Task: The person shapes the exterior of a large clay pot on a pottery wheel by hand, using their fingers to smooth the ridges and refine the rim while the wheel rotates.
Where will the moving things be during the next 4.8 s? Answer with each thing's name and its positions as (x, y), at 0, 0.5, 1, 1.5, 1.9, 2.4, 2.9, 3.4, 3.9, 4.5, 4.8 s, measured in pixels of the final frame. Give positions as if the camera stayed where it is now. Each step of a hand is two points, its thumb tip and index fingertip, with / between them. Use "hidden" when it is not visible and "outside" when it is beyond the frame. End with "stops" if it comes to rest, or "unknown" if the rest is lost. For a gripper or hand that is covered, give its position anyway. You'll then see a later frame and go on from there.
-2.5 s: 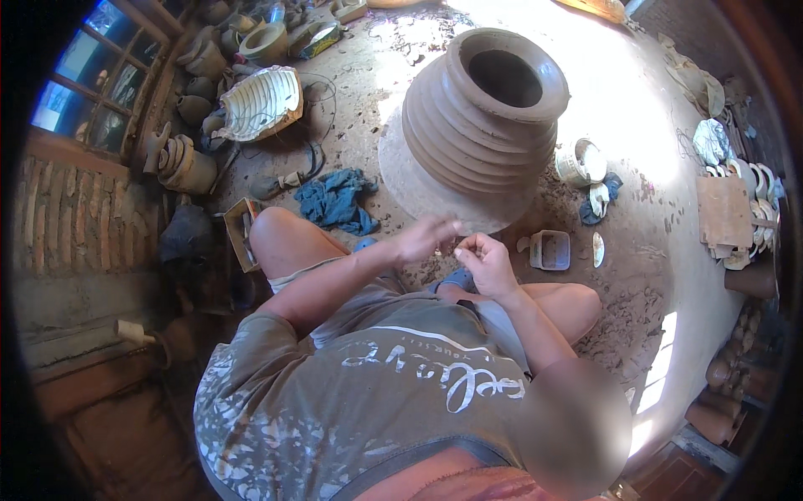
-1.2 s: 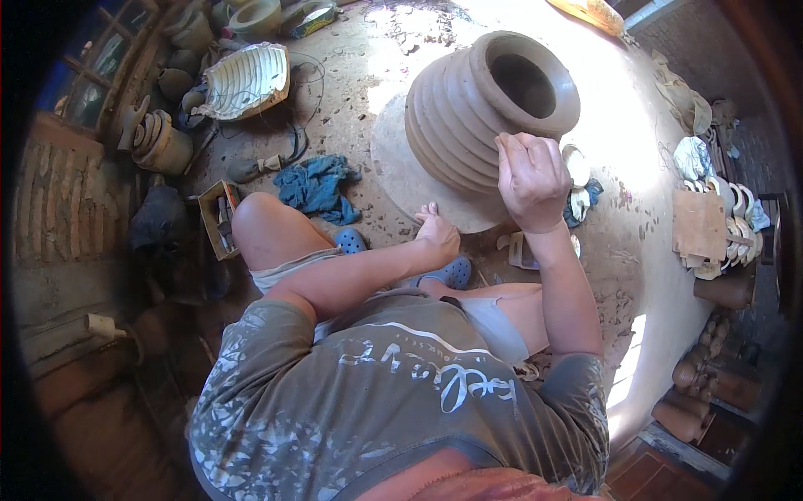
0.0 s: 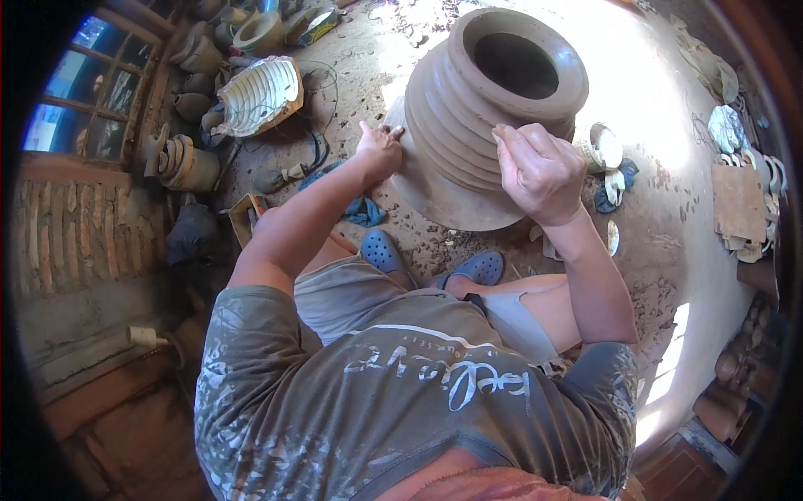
round pottery wheel: (454, 195) (450, 195) (447, 194) (433, 188) (423, 171) (468, 193) (468, 193) (454, 193) (455, 191) (454, 198) (451, 200)
left hand: (390, 161)/(390, 150) (391, 137)/(400, 125) (396, 191)/(401, 179) (496, 253)/(500, 242) (500, 251)/(499, 239) (476, 239)/(473, 257) (479, 247)/(475, 252) (424, 204)/(413, 175) (441, 222)/(412, 184) (423, 218)/(403, 171) (399, 203)/(395, 152)
right hand: (505, 137)/(505, 137) (557, 141)/(554, 137) (534, 163)/(560, 127) (496, 179)/(546, 140) (448, 218)/(461, 174) (471, 266)/(480, 245) (480, 261)/(484, 249) (511, 236)/(510, 226) (521, 197)/(525, 189) (520, 164)/(531, 171) (511, 169)/(532, 178)

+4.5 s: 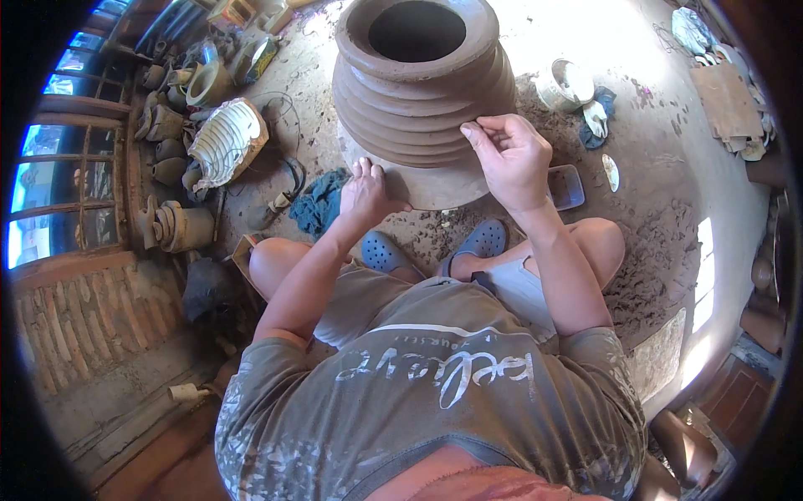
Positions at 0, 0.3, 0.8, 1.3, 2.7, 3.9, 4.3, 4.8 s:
round pottery wheel: (429, 180) (428, 183) (428, 178) (427, 177) (447, 171) (438, 173) (427, 169) (422, 170)
left hand: (406, 209)/(373, 170) (379, 202)/(361, 155) (367, 191)/(360, 140) (447, 211)/(411, 185) (438, 205)/(446, 217) (428, 218)/(397, 175) (445, 227)/(422, 189) (450, 221)/(418, 189)
right hand: (469, 127)/(483, 130) (462, 135)/(488, 137) (508, 105)/(510, 96) (471, 156)/(476, 117) (449, 227)/(449, 216) (489, 191)/(491, 186) (476, 163)/(479, 155) (437, 135)/(432, 129)

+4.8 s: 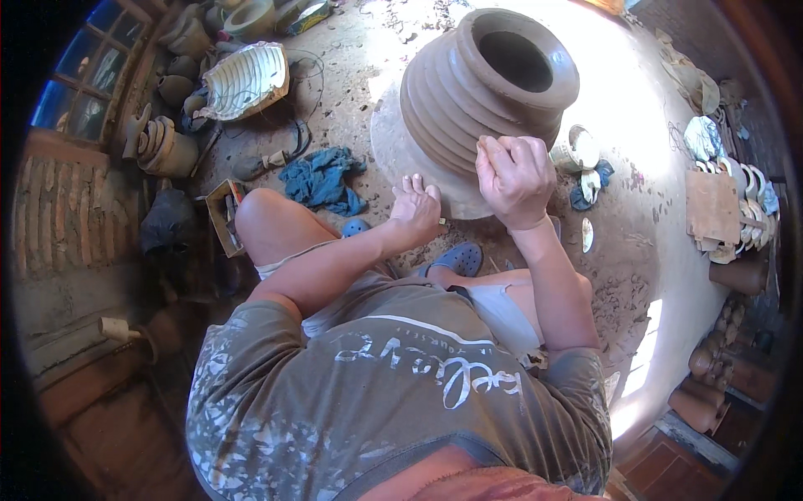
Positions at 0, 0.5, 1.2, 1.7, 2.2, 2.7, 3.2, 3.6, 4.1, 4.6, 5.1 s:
large ridged clay pot: (487, 95) (487, 94) (491, 97) (483, 93) (480, 91) (484, 90) (484, 90) (484, 90) (476, 88) (505, 97) (498, 97)
round pottery wheel: (434, 175) (437, 186) (441, 187) (439, 186) (438, 189) (410, 170) (455, 182) (455, 182) (439, 181) (437, 183) (430, 187)
left hand: (443, 230)/(423, 191) (413, 211)/(401, 162) (377, 177)/(383, 128) (408, 218)/(401, 186) (403, 209)/(398, 173) (421, 210)/(413, 186) (444, 206)/(444, 226) (463, 222)/(457, 231) (430, 208)/(407, 182) (417, 212)/(396, 161) (372, 179)/(388, 128)
right hand: (486, 148)/(486, 141) (476, 149)/(478, 145) (523, 158)/(522, 157) (552, 132)/(548, 133) (550, 132)/(547, 137) (452, 179)/(460, 185) (453, 232)/(456, 223) (467, 237)/(468, 229) (511, 191)/(515, 182) (513, 153)/(522, 156) (514, 154)/(528, 161)

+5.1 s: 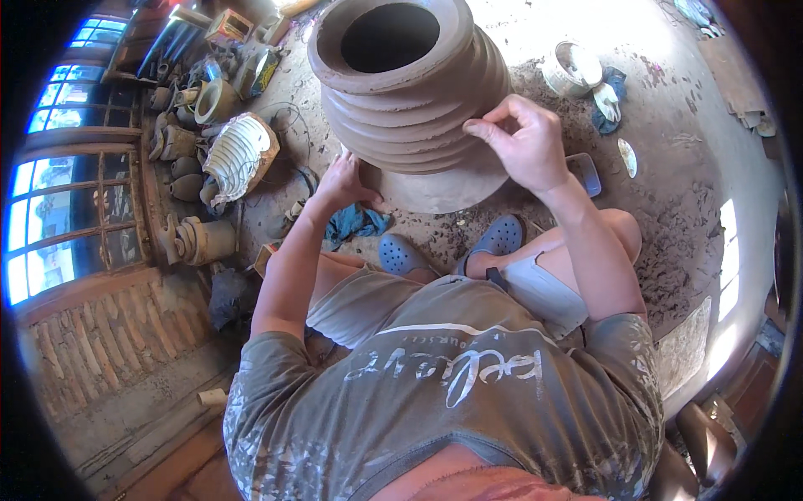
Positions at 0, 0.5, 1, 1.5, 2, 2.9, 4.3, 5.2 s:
left hand: (376, 199)/(369, 145) (407, 210)/(378, 156) (460, 203)/(431, 180) (448, 209)/(437, 181) (443, 212)/(458, 227) (454, 217)/(418, 189) (379, 195)/(359, 139) (427, 215)/(423, 196)
right hand: (470, 126)/(493, 124) (499, 129)/(502, 90) (463, 178)/(460, 141) (442, 210)/(426, 184) (453, 227)/(451, 218) (473, 168)/(475, 159) (442, 149)/(429, 141) (463, 223)/(454, 201)

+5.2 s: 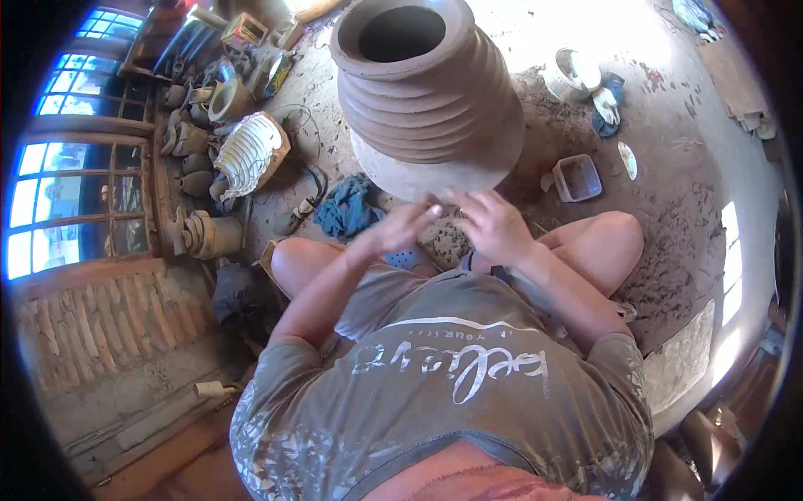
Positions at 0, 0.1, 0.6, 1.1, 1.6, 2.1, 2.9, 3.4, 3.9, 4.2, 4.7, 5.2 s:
round pottery wheel: (439, 173) (439, 173) (459, 166) (448, 151) (439, 151) (440, 150) (459, 160) (440, 173) stops
small lump of clay: hidden hidden hidden hidden (648, 316) (659, 317) (626, 213) (482, 228) (474, 216) (477, 212) (397, 183) (401, 179)
left hand: (431, 209)/(428, 192) (455, 215)/(469, 220) (447, 220)/(434, 207) (393, 199)/(366, 163) (389, 200)/(361, 160) (389, 202)/(361, 160) (452, 215)/(431, 187) (484, 231)/(479, 243) (477, 212)/(487, 228) (476, 213)/(477, 230) (421, 195)/(396, 181) (425, 203)/(389, 176)
right hand: (466, 214)/(457, 191) (461, 226)/(456, 209) (520, 203)/(520, 194) (624, 280)/(627, 278) (650, 311)/(650, 326) (652, 315)/(655, 327) (629, 215)/(627, 209) (488, 239)/(490, 214) (479, 234)/(477, 218) (484, 225)/(480, 211) (495, 172)/(495, 159) (464, 140)/(473, 136)

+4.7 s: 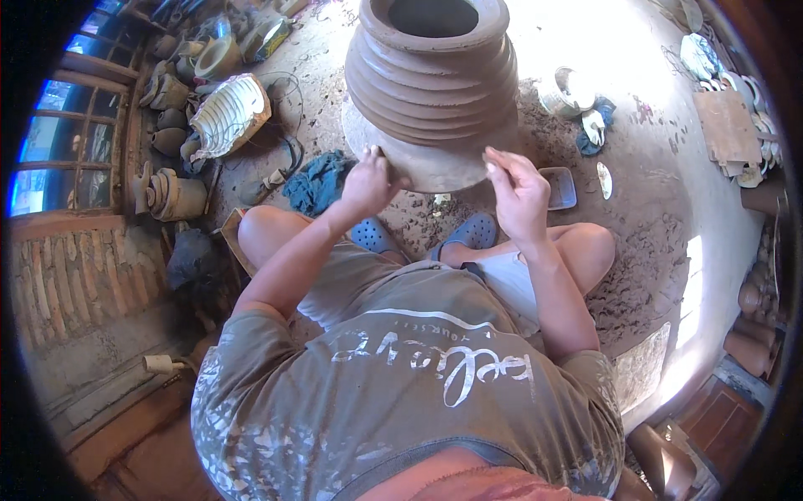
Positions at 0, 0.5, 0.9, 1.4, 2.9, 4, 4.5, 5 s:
round pottery wheel: (429, 160) (427, 161) (420, 168) (422, 165) (430, 156) (428, 158) (424, 155) (413, 154)
small lump of clay: (381, 163) (385, 160) hidden hidden (425, 209) hidden hidden hidden
left hand: (403, 178)/(381, 161) (406, 187)/(373, 155) (382, 181)/(356, 150) (374, 174)/(352, 141) (430, 178)/(430, 216) (427, 198)/(408, 176) (441, 210)/(423, 186) (436, 200)/(416, 180)
right hand: (489, 165)/(491, 153) (465, 129)/(474, 126) (455, 130)/(481, 139) (498, 113)/(510, 103) (437, 203)/(433, 191) (477, 171)/(479, 161) (458, 151)/(462, 143) (438, 127)/(435, 120)

